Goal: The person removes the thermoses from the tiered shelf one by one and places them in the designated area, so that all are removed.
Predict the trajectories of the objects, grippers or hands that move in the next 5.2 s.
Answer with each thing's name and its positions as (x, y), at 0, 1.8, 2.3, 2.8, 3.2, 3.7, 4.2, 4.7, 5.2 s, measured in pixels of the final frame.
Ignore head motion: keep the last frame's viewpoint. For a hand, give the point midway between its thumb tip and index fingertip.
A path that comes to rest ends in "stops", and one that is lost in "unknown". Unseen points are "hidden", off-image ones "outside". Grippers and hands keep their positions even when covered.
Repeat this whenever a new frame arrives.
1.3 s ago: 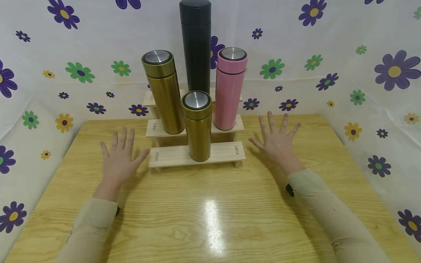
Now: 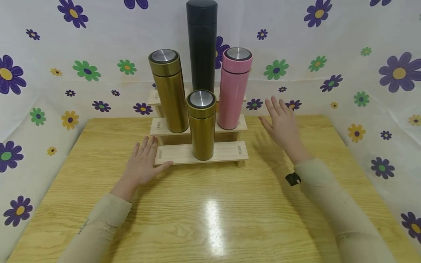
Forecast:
black thermos: (203, 47) (203, 47) (203, 48) (216, 41) (244, 37) (273, 52) (293, 74) (307, 91) (313, 102)
right hand: (263, 109) (198, 12) (197, 13) (217, 7) (249, 5) (286, 15) (301, 42) (315, 63) (321, 75)

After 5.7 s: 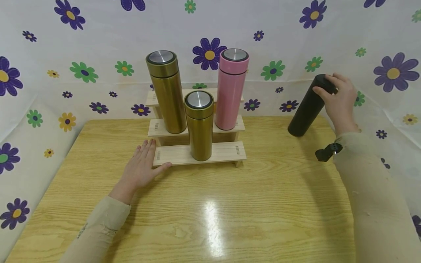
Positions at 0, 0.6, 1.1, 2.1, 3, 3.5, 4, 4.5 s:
right hand: (319, 81) (320, 85) (321, 85) (306, 71) (245, 62) (229, 62) stops

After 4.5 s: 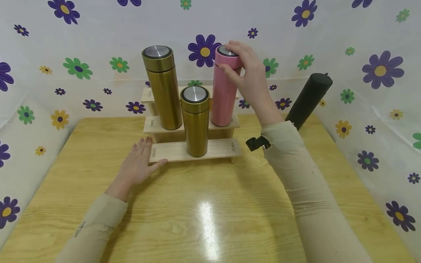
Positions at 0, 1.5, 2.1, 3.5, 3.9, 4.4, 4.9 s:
pink thermos: (225, 87) (264, 91) (265, 98) (265, 103) stops
right hand: (223, 58) (269, 62) (268, 73) (271, 77) (236, 82) (200, 96) (196, 99)

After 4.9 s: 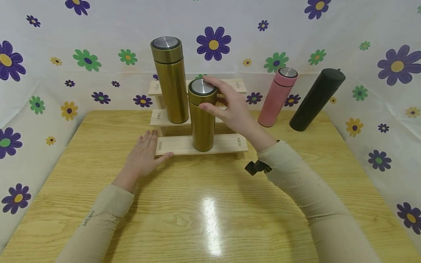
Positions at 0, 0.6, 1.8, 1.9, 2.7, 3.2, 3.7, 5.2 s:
gold thermos with silver top: (203, 117) (209, 117) (276, 115) (280, 115) (310, 120) (318, 123) (320, 124) (322, 122)
right hand: (204, 93) (212, 95) (287, 89) (291, 90) (324, 95) (332, 99) (335, 102) (245, 82)

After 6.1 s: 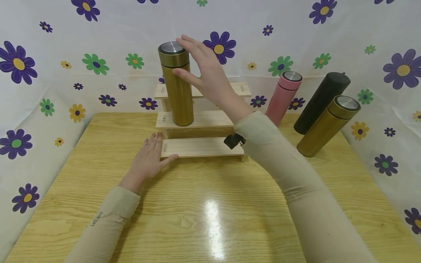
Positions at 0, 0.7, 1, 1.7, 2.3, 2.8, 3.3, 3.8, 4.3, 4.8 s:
gold thermos with silver top: (178, 85) (179, 86) (188, 88) (239, 88) (278, 96) (286, 111) (287, 120) (288, 122) stops
right hand: (178, 58) (174, 59) (186, 61) (247, 62) (291, 68) (299, 85) (298, 97) (299, 101) (304, 103) (303, 106)

